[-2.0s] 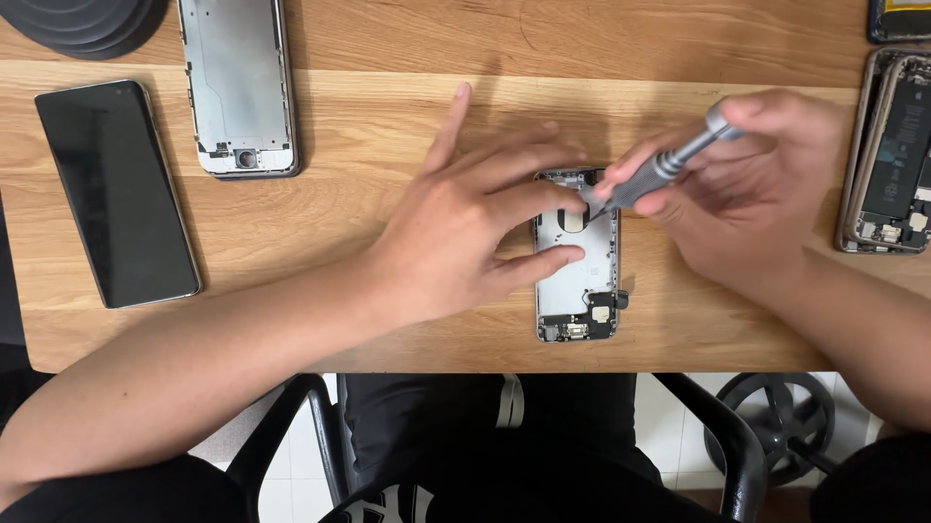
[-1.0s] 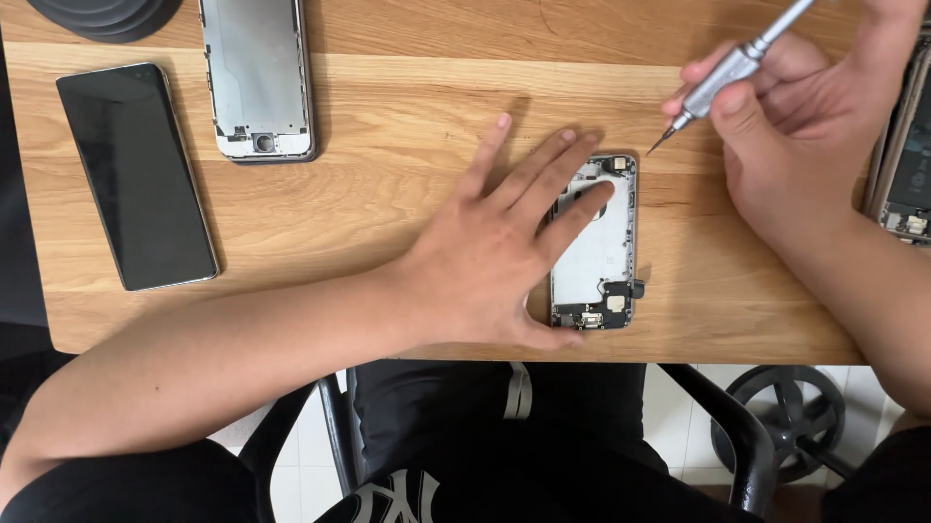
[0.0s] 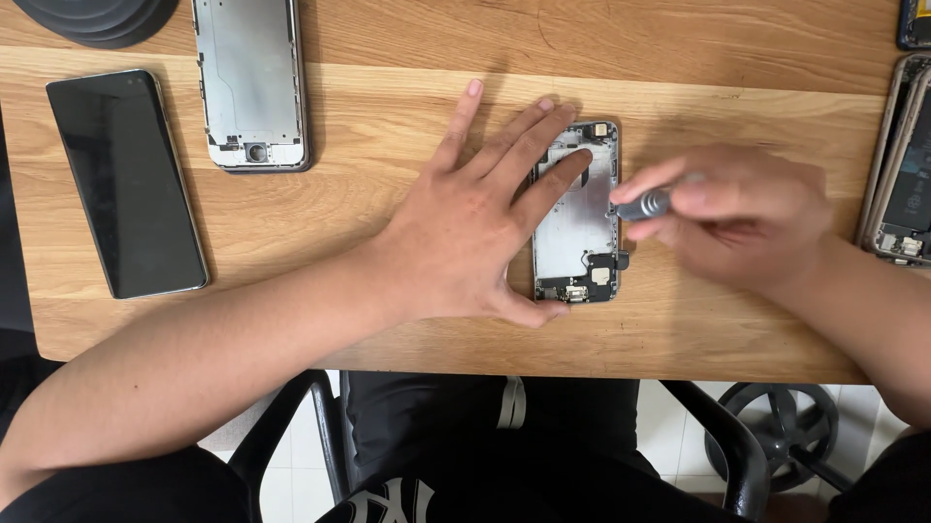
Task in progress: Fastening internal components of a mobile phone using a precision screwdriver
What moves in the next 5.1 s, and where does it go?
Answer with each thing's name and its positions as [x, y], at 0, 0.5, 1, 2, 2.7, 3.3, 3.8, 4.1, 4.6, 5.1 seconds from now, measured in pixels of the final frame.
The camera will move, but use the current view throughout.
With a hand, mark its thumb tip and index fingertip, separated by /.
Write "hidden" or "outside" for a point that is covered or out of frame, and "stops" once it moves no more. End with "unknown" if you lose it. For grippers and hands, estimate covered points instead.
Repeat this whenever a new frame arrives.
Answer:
silver precision screwdriver: [650, 205] [660, 212] [653, 194] [638, 205] [654, 191] [650, 184] [682, 161] [673, 212] [656, 224] [655, 228]
left hand: [567, 323]/[585, 153] [569, 323]/[591, 154] [571, 319]/[597, 157] [569, 321]/[614, 183] [568, 321]/[627, 180] [568, 321]/[620, 182] [598, 228]/[597, 214] [577, 218]/[579, 219] [553, 319]/[594, 150] [550, 312]/[587, 156]
right hand: [637, 213]/[682, 198] [644, 249]/[695, 209] [673, 217]/[686, 181] [650, 194]/[663, 201] [669, 204]/[679, 172] [617, 220]/[628, 181] [635, 181]/[776, 120] [643, 232]/[712, 184] [632, 248]/[681, 207] [630, 250]/[680, 216]

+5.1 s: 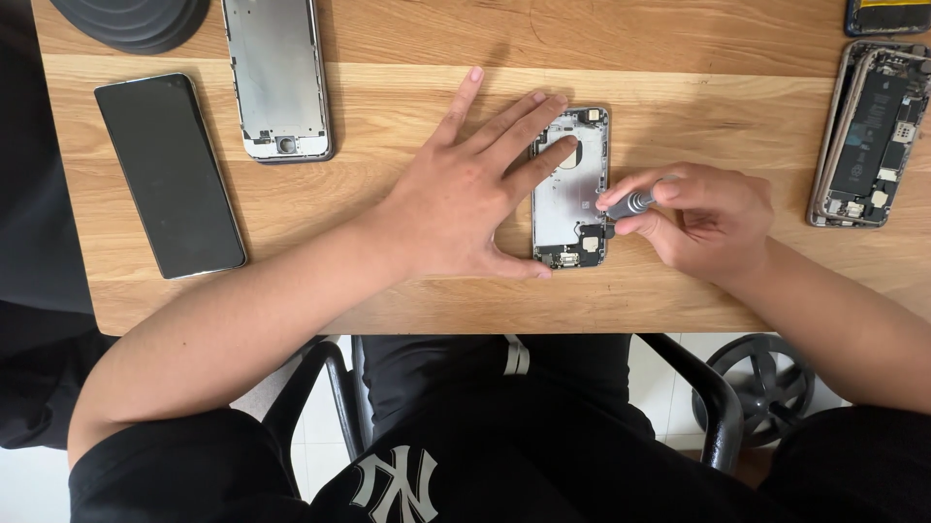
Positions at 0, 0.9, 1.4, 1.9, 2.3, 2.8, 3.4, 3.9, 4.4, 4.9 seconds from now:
silver precision screwdriver: [636, 203] [634, 213] [632, 210] [637, 207] [636, 208] [654, 184] [625, 207] [612, 215] [618, 233] [614, 221]
left hand: [547, 280]/[576, 142] [552, 279]/[576, 143] [551, 281]/[576, 143] [553, 281]/[577, 142] [552, 280]/[577, 143] [577, 263]/[589, 186] [581, 200]/[573, 195] [571, 204]/[571, 169] stops
right hand: [615, 224]/[655, 192] [616, 249]/[655, 220] [634, 238]/[652, 205] [642, 207]/[659, 206] [647, 206]/[658, 205] [632, 210]/[713, 151] [602, 223]/[635, 192] [612, 204]/[627, 201] [614, 232]/[624, 254] [593, 247]/[636, 228]

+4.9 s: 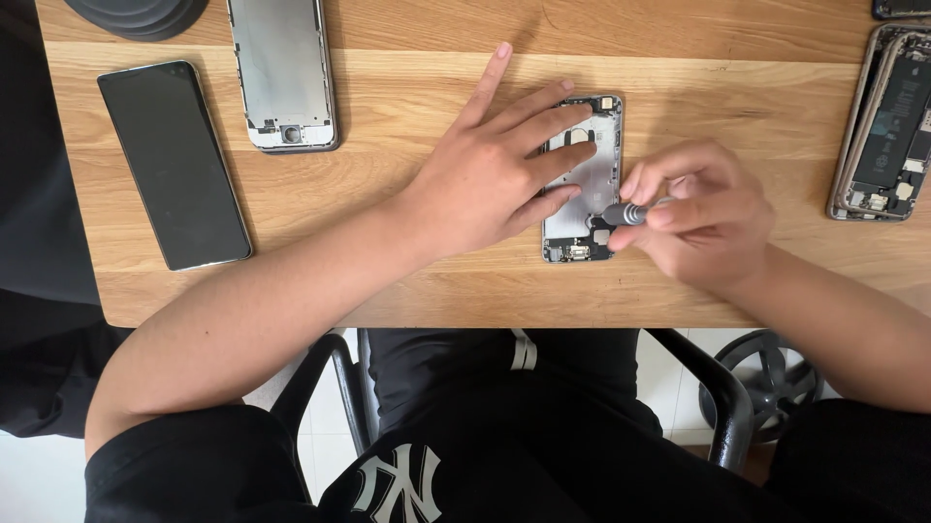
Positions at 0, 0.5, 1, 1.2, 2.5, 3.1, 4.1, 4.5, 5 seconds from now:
silver precision screwdriver: [630, 214] [629, 214] [630, 213] [630, 214] [654, 173] [682, 164] [648, 208] [664, 221] [647, 214]
left hand: [583, 192]/[590, 155] [585, 192]/[587, 159] [583, 192]/[591, 156] [583, 192]/[593, 154] [592, 196]/[593, 167] [603, 208]/[601, 199] [575, 248]/[613, 210] [573, 247]/[605, 213] [577, 248]/[609, 216]
right hand: [607, 240]/[654, 221] [648, 212]/[645, 213] [614, 214]/[653, 219] [613, 243]/[651, 218] [627, 196]/[699, 143] [646, 186]/[744, 135] [636, 203]/[664, 197] [648, 231]/[676, 232] [629, 254]/[669, 220]

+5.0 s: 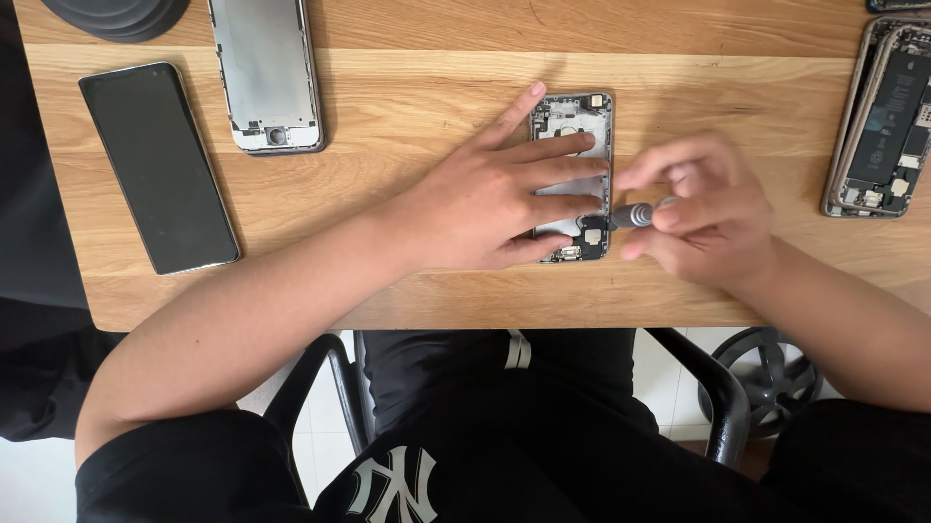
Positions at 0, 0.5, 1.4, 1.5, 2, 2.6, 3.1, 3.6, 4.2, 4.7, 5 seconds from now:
silver precision screwdriver: [639, 215] [641, 212] [645, 209] [648, 209] [639, 190] [659, 175] [624, 209] [621, 232] stops
left hand: [568, 249]/[600, 217] [564, 245]/[603, 210] [566, 247]/[600, 214] [565, 243]/[605, 209] [569, 248]/[611, 212] [597, 221]/[596, 210] [575, 189]/[571, 179] [575, 193]/[578, 156] stops
right hand: [621, 255]/[660, 221] [657, 216]/[655, 209] [633, 230]/[671, 207] [664, 208]/[662, 208] [622, 215]/[658, 163] [630, 193]/[728, 149] [601, 229]/[645, 196] [602, 275]/[641, 239] [615, 247]/[637, 236] [600, 244]/[642, 230] [604, 259]/[638, 233]

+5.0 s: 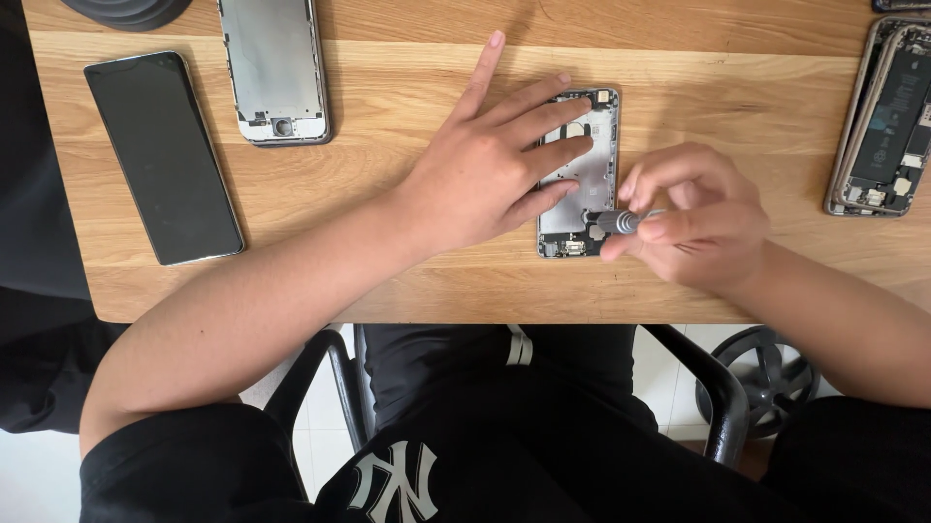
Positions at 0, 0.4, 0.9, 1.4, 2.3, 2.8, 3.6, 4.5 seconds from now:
silver precision screwdriver: [624, 222] [627, 220] [622, 216] [641, 189] [623, 219] [564, 235] [570, 251] [564, 249]
left hand: [580, 185]/[584, 151] [582, 186]/[584, 153] [581, 186]/[589, 149] [580, 188]/[581, 152] [584, 167]/[597, 143] [565, 165]/[596, 118] [563, 162]/[572, 121] [553, 132]/[560, 82]
right hand: [608, 254]/[644, 228] [630, 207]/[643, 217] [605, 251]/[645, 222] [615, 213]/[670, 157] [602, 240]/[656, 199] [562, 231]/[578, 236] [579, 229]/[569, 269] [563, 224]/[575, 259]

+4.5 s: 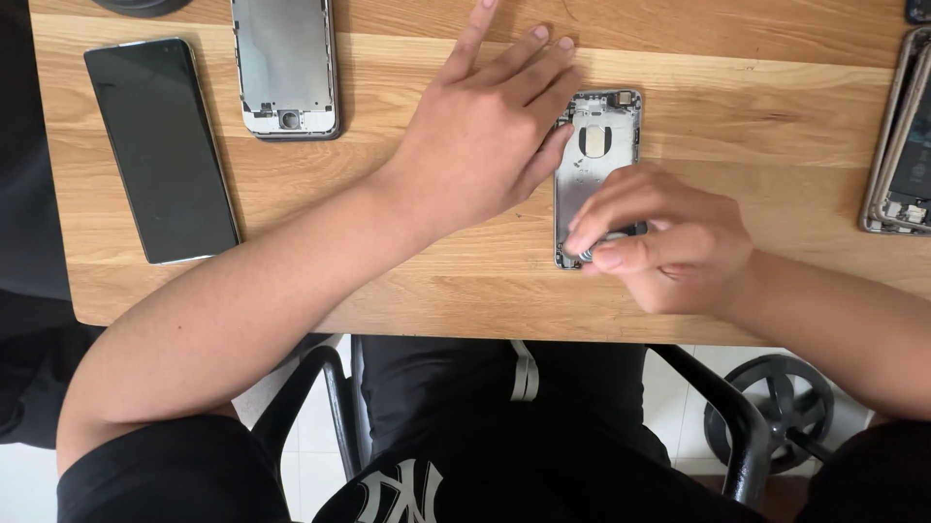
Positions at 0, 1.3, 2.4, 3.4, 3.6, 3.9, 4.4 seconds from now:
silver precision screwdriver: [586, 253] [680, 116] [610, 247] [616, 245] [624, 255] stops
left hand: [574, 128]/[583, 75] [595, 142]/[612, 97] [591, 171]/[588, 149] [578, 166]/[579, 153] [576, 171]/[581, 153] [579, 167]/[581, 150] [572, 172]/[587, 151]
right hand: [583, 227]/[602, 261] [646, 147]/[739, 34] [627, 245]/[590, 239] [590, 250]/[627, 249] [619, 310]/[638, 263] [618, 289]/[635, 274] [637, 222]/[643, 252]

